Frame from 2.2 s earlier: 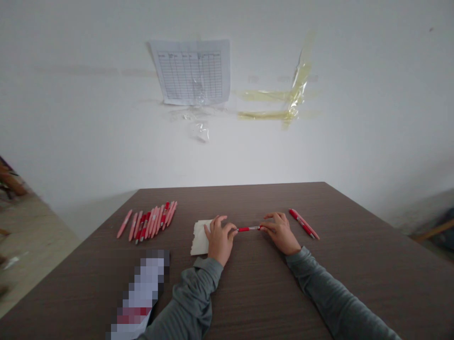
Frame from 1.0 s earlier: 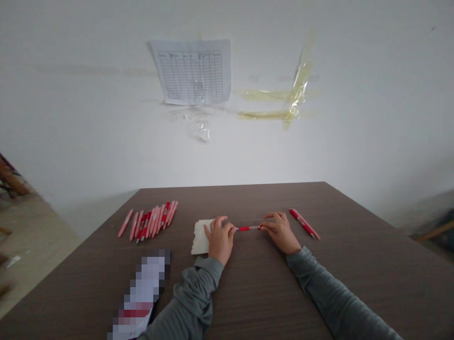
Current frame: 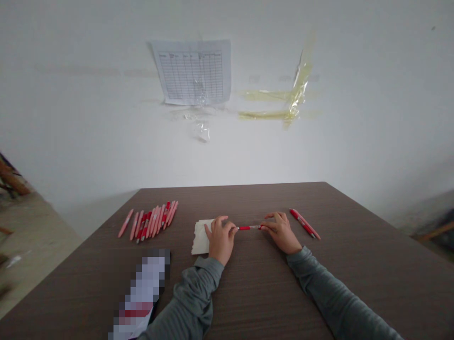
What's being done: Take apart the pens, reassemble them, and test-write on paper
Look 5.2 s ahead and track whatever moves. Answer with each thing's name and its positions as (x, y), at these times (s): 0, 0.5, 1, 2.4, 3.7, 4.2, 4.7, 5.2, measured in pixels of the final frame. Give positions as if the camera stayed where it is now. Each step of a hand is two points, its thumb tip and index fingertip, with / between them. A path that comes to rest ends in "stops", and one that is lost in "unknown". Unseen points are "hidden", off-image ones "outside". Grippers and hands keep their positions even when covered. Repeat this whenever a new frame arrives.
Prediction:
left hand: (235, 228)/(235, 230) (233, 227)/(233, 229) (230, 225)/(230, 229) (226, 235)/(226, 234) (234, 233)/(236, 230) (232, 231)/(235, 230) (230, 230)/(231, 230) (231, 237)/(231, 238)

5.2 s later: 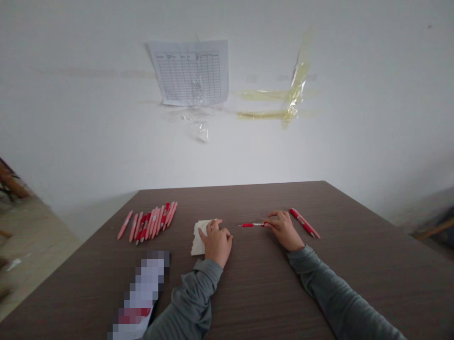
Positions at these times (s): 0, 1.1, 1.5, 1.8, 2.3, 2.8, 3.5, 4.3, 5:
red retractable pen: (254, 224) (254, 225) (253, 228) (252, 230) (253, 227) (259, 224) (264, 220) stops
left hand: (230, 238)/(230, 239) (231, 235)/(230, 235) (236, 234)/(237, 231) (237, 235)/(238, 235) (234, 233)/(236, 233) (231, 230)/(232, 230) (225, 227)/(228, 228) (230, 234)/(231, 235) (233, 241)/(232, 241)
right hand: (266, 223)/(263, 223) (266, 224)/(262, 223) (264, 226)/(260, 225) (264, 227)/(260, 226) (266, 225)/(261, 225) (270, 222)/(266, 221) (274, 219)/(271, 219) stops

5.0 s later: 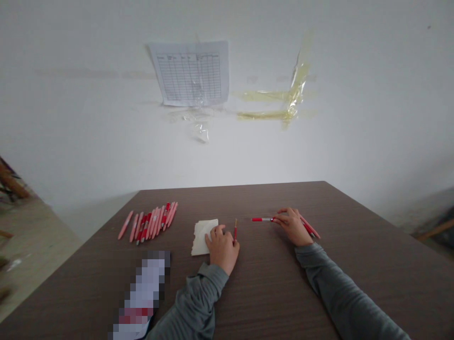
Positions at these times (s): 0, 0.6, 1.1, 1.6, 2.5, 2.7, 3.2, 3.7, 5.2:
red retractable pen: (264, 219) (264, 220) (262, 221) (255, 230) (255, 230) (255, 230) (258, 226) (261, 224) (262, 222)
left hand: (234, 242)/(233, 242) (233, 242)/(232, 241) (236, 240)/(235, 239) (242, 238)/(242, 233) (242, 237)/(243, 234) (241, 236)/(242, 234) (241, 235)/(241, 233) (238, 235)/(239, 234) (240, 239)/(237, 240)
right hand: (275, 219)/(272, 218) (274, 219)/(272, 219) (273, 219)/(271, 219) (266, 227)/(262, 225) (266, 227)/(262, 226) (268, 227)/(263, 225) (270, 224)/(266, 223) (272, 221)/(269, 220) (272, 221)/(269, 220)

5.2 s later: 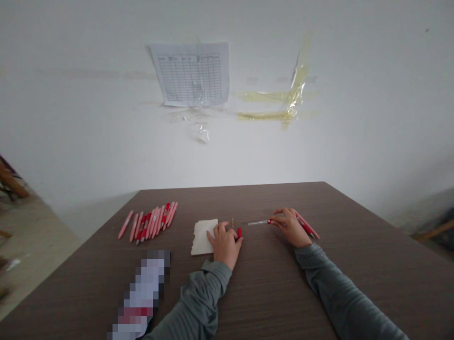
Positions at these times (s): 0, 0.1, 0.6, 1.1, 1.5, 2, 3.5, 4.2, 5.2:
red retractable pen: (262, 222) (262, 222) (258, 225) (254, 231) (255, 232) (254, 232) (252, 228) stops
left hand: (240, 239)/(237, 240) (240, 239)/(237, 240) (243, 238)/(240, 231) (245, 238)/(245, 235) (243, 236)/(243, 235) (241, 235)/(242, 236) (238, 230)/(239, 230) (240, 230)/(240, 231) (239, 231)/(240, 224)
right hand: (271, 221)/(269, 220) (271, 221)/(269, 220) (269, 225)/(265, 224) (264, 229)/(260, 229) (262, 232)/(260, 232) (261, 232)/(260, 234) (259, 227)/(257, 227) (260, 227)/(258, 226) (263, 224)/(261, 224)

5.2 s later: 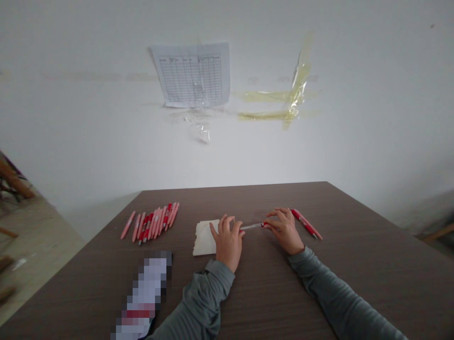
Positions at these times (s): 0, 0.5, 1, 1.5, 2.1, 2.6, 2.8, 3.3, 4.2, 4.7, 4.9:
red retractable pen: (256, 226) (256, 226) (257, 225) (257, 225) (258, 225) (262, 224) stops
left hand: (241, 231)/(242, 225) (240, 229)/(242, 231) (241, 231)/(242, 230) (242, 231)/(242, 229) (241, 230)/(241, 229) (241, 231)/(242, 230) (241, 231)/(241, 231) (245, 237)/(243, 236) (248, 238)/(243, 236) (249, 238)/(243, 236) (250, 237)/(246, 233)

